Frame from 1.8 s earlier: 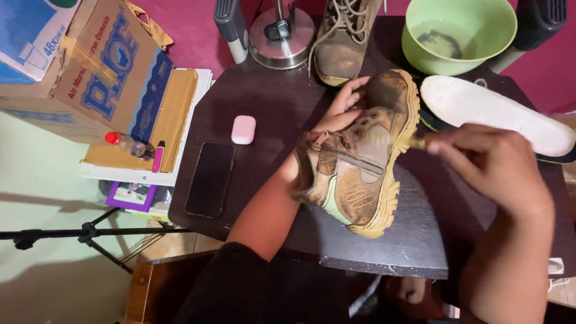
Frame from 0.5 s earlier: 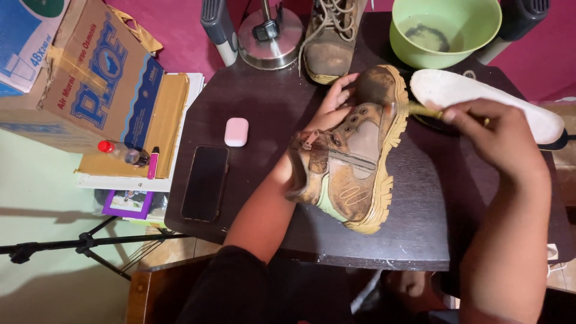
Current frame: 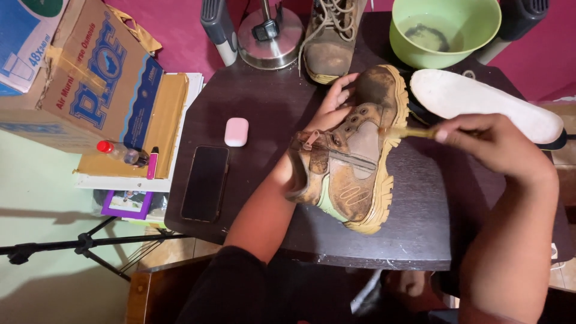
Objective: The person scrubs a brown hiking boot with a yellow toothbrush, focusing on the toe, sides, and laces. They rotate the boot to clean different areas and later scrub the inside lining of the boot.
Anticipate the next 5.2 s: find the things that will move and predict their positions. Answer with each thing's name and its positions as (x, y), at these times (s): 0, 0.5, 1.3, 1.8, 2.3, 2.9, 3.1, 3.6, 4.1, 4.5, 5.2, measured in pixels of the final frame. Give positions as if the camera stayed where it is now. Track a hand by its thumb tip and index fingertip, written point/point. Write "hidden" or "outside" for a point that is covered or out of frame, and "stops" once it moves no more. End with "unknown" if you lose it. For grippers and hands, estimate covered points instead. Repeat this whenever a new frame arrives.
yellow toothbrush: (423, 133) (431, 106) (429, 118) (435, 101) (439, 99) (428, 123) (422, 129) (429, 114) (412, 139) (429, 120) (422, 119)
left hand: (360, 106)/(358, 74) (361, 106)/(360, 74) (360, 106)/(361, 74) (361, 106)/(361, 74) (361, 107)/(360, 75) (361, 106)/(360, 75) (361, 106)/(360, 74) (360, 106)/(360, 74) (361, 108)/(361, 76) (361, 106)/(362, 75) (355, 112)/(367, 104)
right hand: (442, 137)/(432, 134) (450, 110)/(450, 107) (443, 121)/(436, 117) (457, 107)/(453, 108) (457, 102)/(453, 105) (445, 124)/(439, 124) (437, 131)/(427, 129) (444, 117)/(439, 115) (427, 147)/(423, 141) (445, 129)/(455, 125) (438, 130)/(446, 123)

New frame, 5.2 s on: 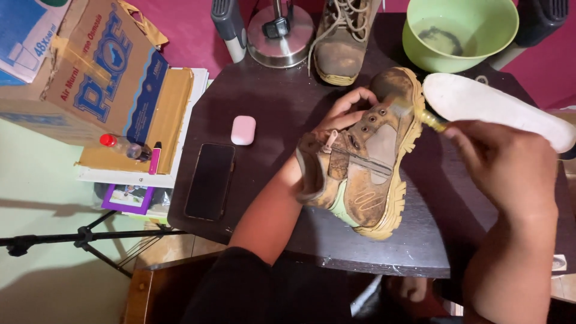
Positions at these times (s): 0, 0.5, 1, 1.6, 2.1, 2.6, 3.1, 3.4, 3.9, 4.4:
yellow toothbrush: (433, 121) (408, 149) (412, 150) (424, 130) (424, 130) (422, 134) (418, 141) (436, 124) (443, 124) (451, 120)
left hand: (365, 112)/(377, 104) (359, 121)/(379, 111) (354, 126)/(381, 110) (382, 125)/(387, 108) (376, 128)/(384, 108) (379, 127)/(385, 104) (377, 130)/(386, 102) (377, 118)/(385, 100) (378, 124)/(388, 100) (381, 123)/(388, 98)
right hand: (449, 133)/(457, 127) (428, 161)/(422, 154) (436, 163)/(429, 154) (443, 140)/(436, 135) (446, 145)/(440, 137) (440, 146)/(433, 141) (433, 152)/(426, 144) (456, 136)/(449, 131) (461, 134)/(453, 126) (466, 125)/(462, 119)

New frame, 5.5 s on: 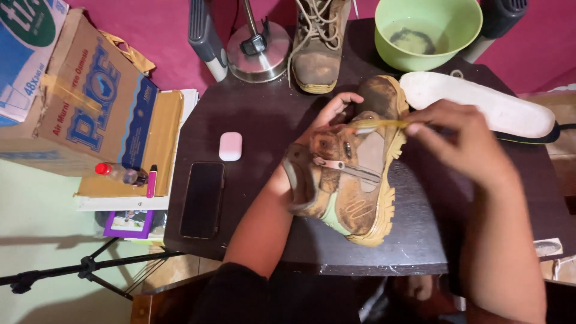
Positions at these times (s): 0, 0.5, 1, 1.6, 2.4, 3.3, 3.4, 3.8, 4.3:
brown unlaced hiking boot: (353, 164) (354, 164) (331, 173) (350, 158) stops
yellow toothbrush: (396, 123) (412, 122) (394, 131) (409, 110) (398, 129) (400, 124) (381, 152) (376, 153) (384, 135)
left hand: (358, 130)/(361, 103) (352, 125)/(363, 101) (347, 103)/(354, 100) (342, 118)/(353, 92) (346, 119)/(360, 95) stops
right hand: (410, 130)/(402, 124) (425, 121)/(424, 119) (400, 136)/(402, 134) (423, 105)/(428, 104) (408, 126)/(405, 122) (415, 118)/(417, 120) (396, 147)/(396, 141) (388, 146)/(388, 138) (396, 131)/(397, 129)

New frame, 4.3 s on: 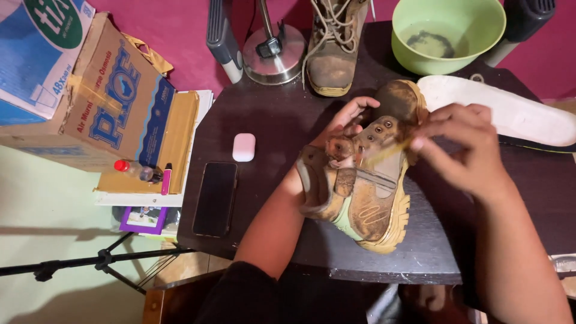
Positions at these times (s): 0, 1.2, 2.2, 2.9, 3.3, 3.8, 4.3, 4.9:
yellow toothbrush: (400, 146) (414, 130) (401, 139) (405, 133) (413, 130) (382, 151) (393, 142) (387, 141)
left hand: (360, 129)/(377, 106) (359, 136)/(359, 133) (369, 152)/(387, 121) (350, 141)/(381, 124) stops
right hand: (413, 142)/(414, 140) (433, 127)/(435, 130) (418, 134)/(421, 135) (420, 130)/(423, 127) (431, 123)/(432, 122) (395, 147)/(395, 140) (410, 138)/(412, 138) (399, 141)/(399, 137)

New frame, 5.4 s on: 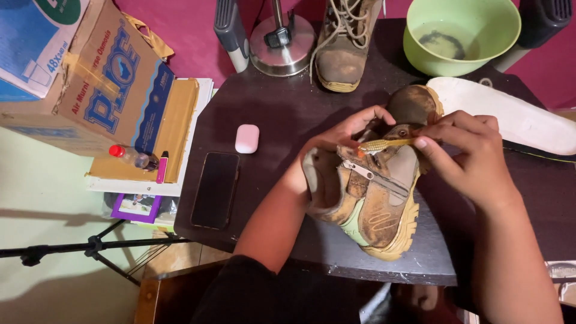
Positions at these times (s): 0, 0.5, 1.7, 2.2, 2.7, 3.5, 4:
yellow toothbrush: (401, 141) (407, 151) (381, 153) (389, 141) (381, 160) (387, 161) (390, 146)
left hand: (366, 154)/(393, 124) (372, 146)/(398, 121) (368, 151)/(398, 122) (380, 145)/(399, 121) (360, 148)/(395, 124) (363, 146)/(394, 123) (373, 148)/(395, 123)
right hand: (418, 140)/(418, 140) (424, 151)/(425, 147) (403, 164)/(398, 155) (407, 152)/(404, 146) (403, 170)/(394, 160) (410, 171)/(404, 162) (409, 158)/(405, 151)

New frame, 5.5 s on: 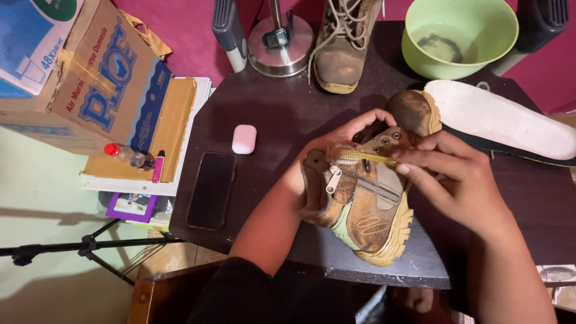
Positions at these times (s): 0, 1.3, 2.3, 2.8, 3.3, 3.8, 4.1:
yellow toothbrush: (381, 159) (437, 136) (432, 147) (461, 145) (460, 138) (446, 153) (435, 155)
left hand: (361, 148)/(393, 126) (364, 147)/(380, 132) (367, 147)/(383, 145) (368, 147)/(390, 139) (372, 112)/(392, 123) (377, 110)/(383, 125) (384, 122)/(381, 124)
right hand: (402, 171)/(396, 157) (459, 147)/(461, 142) (461, 161)/(456, 152) (489, 153)/(484, 142) (476, 138)/(477, 139) (458, 154)/(453, 154) (445, 155)/(442, 155)

